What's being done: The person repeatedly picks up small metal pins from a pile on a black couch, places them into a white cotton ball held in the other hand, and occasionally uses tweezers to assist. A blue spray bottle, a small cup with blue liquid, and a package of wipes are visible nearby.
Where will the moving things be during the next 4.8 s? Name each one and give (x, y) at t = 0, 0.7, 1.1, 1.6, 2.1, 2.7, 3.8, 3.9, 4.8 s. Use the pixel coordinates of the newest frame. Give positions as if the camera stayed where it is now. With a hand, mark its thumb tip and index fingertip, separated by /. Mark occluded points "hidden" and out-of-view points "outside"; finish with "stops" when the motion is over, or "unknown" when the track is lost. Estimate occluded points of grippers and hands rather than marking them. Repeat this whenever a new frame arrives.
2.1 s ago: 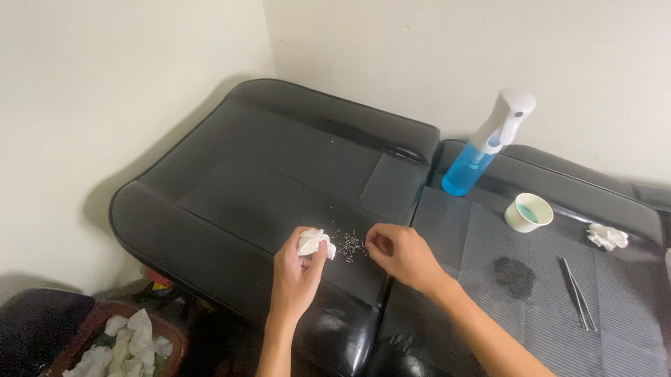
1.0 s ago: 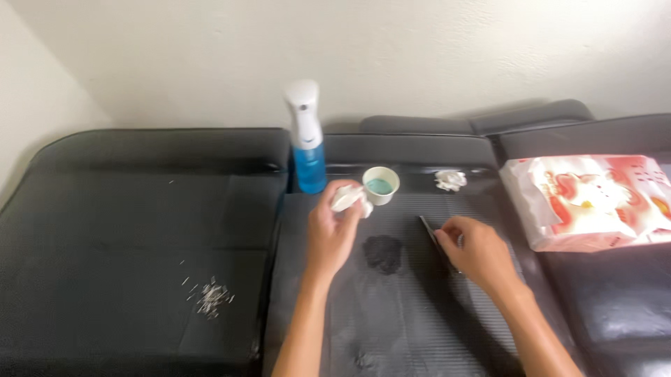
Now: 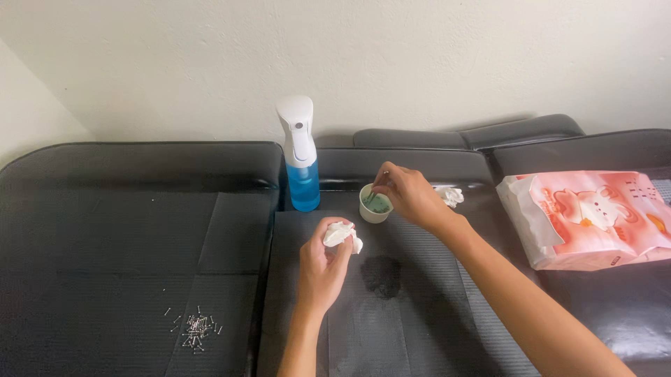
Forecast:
metal tweezers: (374, 192) (377, 189) (399, 192) (403, 249) (436, 266) hidden hidden hidden (430, 246)
right hand: (376, 189)/(380, 187) (376, 186)/(383, 186) (399, 189)/(405, 189) (396, 254)/(404, 252) (432, 263)/(434, 242) (414, 251)/(406, 245) (410, 257)/(404, 252) (410, 257)/(403, 253) (384, 277)/(380, 269)

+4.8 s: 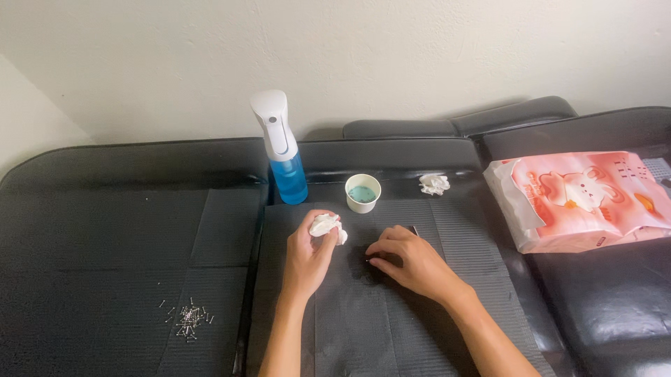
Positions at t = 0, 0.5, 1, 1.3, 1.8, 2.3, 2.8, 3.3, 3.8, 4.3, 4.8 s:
crumpled white tissue: (327, 226) (329, 228) (332, 229) (338, 235) (364, 247) (372, 243) (370, 248) (372, 242) (370, 243) (368, 244) (364, 242)
left hand: (335, 228)/(336, 218) (337, 230)/(338, 219) (339, 233)/(339, 222) (346, 235)/(348, 222) (367, 248)/(367, 234) (375, 247)/(371, 237) (371, 244)/(368, 239) (371, 237)/(366, 231) (371, 237)/(367, 231) stops
right hand: (372, 262)/(368, 255) (376, 261)/(373, 257) (374, 263)/(378, 262) (377, 252)/(377, 252) (376, 245)/(376, 245) (382, 241)/(381, 240) (378, 245)/(377, 243) (380, 239)/(381, 241) stops

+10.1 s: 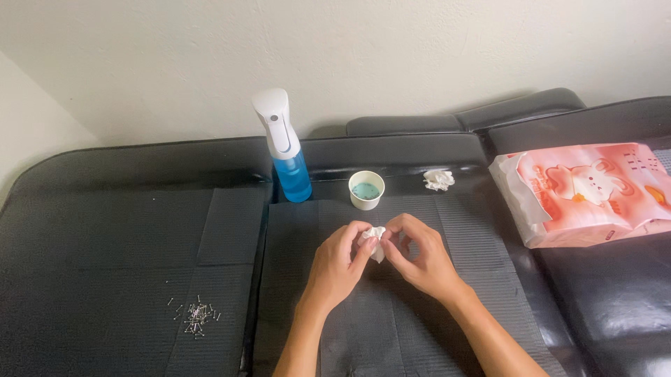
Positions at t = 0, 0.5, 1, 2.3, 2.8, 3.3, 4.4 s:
crumpled white tissue: (374, 241) (369, 238) (367, 236) (372, 238) (377, 241) (371, 241) (148, 308)
left hand: (374, 236)/(373, 231) (373, 235)/(369, 231) (369, 234)/(365, 227) (374, 236)/(370, 229) (380, 238)/(376, 231) (373, 236)/(374, 233) (138, 311)/(150, 301)
right hand: (381, 243)/(384, 242) (382, 240)/(387, 242) (391, 234)/(394, 235) (383, 233)/(385, 234) (384, 234)/(385, 235) (390, 231)/(389, 233) (244, 277)/(253, 282)

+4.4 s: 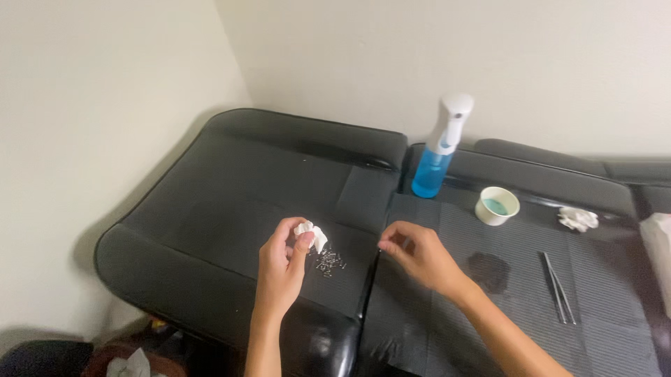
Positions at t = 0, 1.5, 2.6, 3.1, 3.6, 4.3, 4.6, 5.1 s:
crumpled white tissue: (311, 236) (469, 226) (467, 234) (467, 234) (466, 232) (463, 231) (463, 232) (474, 237)
metal tweezers: (559, 288) (548, 266) (510, 188) (510, 184) (539, 182) (567, 241) (554, 273) hidden
left hand: (307, 234)/(311, 232) (469, 222)/(466, 220) (467, 230)/(465, 230) (468, 230)/(465, 229) (467, 228)/(464, 229) (462, 229)/(460, 226) (462, 231)/(461, 230) (479, 235)/(474, 235)
right hand: (381, 241)/(384, 248) (537, 277)/(553, 286) (495, 192)/(499, 188) (493, 191)/(500, 188) (522, 189)/(531, 189) (546, 246)/(546, 247) (550, 281)/(548, 279) (518, 254)/(512, 256)

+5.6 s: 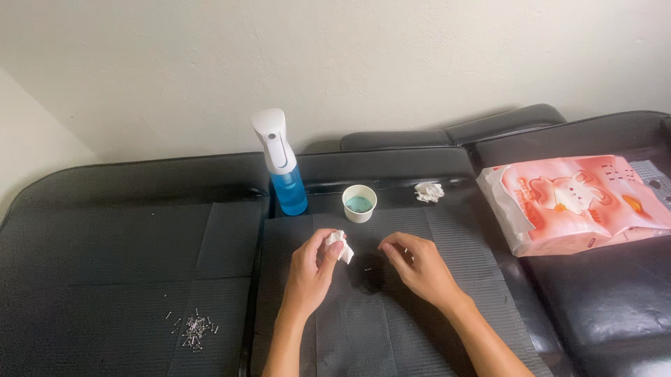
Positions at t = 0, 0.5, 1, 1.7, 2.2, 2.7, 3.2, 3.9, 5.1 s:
crumpled white tissue: (339, 245) (340, 246) (340, 246) (339, 246) (339, 245) (338, 246) (338, 245) (340, 246) (349, 256)
left hand: (340, 243)/(344, 241) (341, 243)/(346, 242) (341, 242)/(346, 242) (341, 243)/(346, 241) (340, 243)/(345, 242) (341, 243)/(344, 240) (340, 242)/(345, 242) (341, 243)/(344, 242) (352, 255)/(352, 251)
right hand: (385, 246)/(381, 255) (383, 248)/(380, 256) (381, 249)/(379, 257) (383, 248)/(381, 256) (384, 248)/(382, 257) (382, 249)/(380, 256) (383, 249)/(382, 259) (381, 251)/(381, 259) (373, 263)/(378, 270)

